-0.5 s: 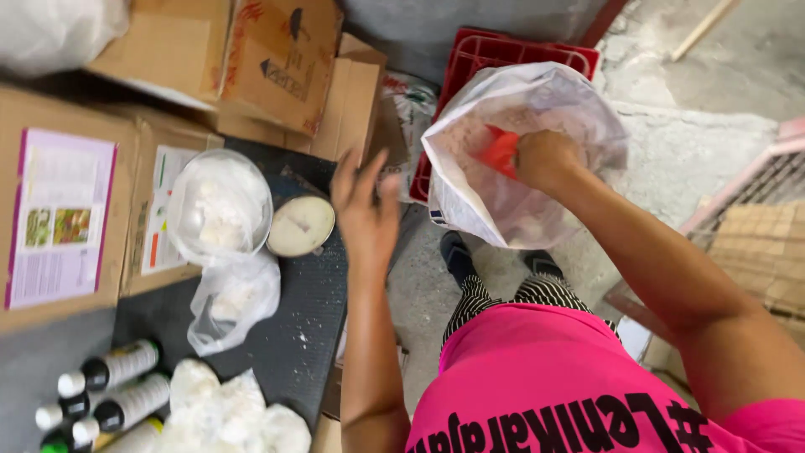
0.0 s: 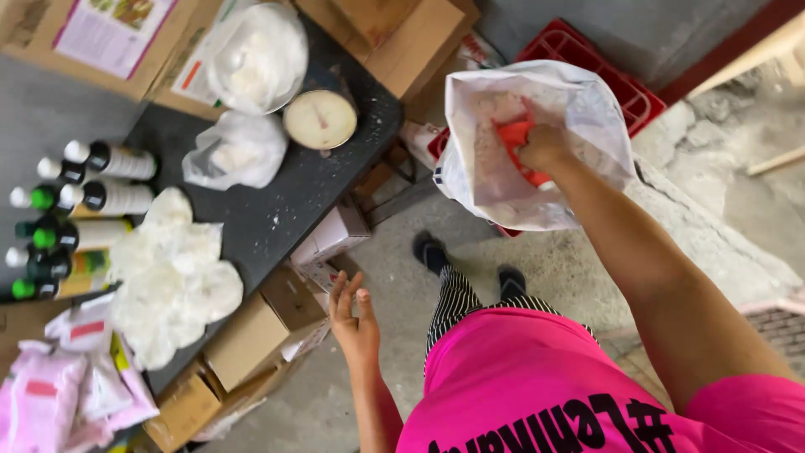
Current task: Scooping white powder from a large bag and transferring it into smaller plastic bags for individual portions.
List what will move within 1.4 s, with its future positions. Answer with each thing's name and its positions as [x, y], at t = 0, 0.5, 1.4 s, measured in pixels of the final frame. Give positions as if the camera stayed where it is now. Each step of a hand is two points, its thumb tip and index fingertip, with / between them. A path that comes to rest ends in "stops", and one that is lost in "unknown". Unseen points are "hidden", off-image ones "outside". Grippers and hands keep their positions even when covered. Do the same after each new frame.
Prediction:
left hand: [364, 290]/[358, 276] [409, 292]/[395, 275] [270, 199]/[255, 184]
right hand: [515, 152]/[529, 150] [536, 149]/[537, 152] unknown

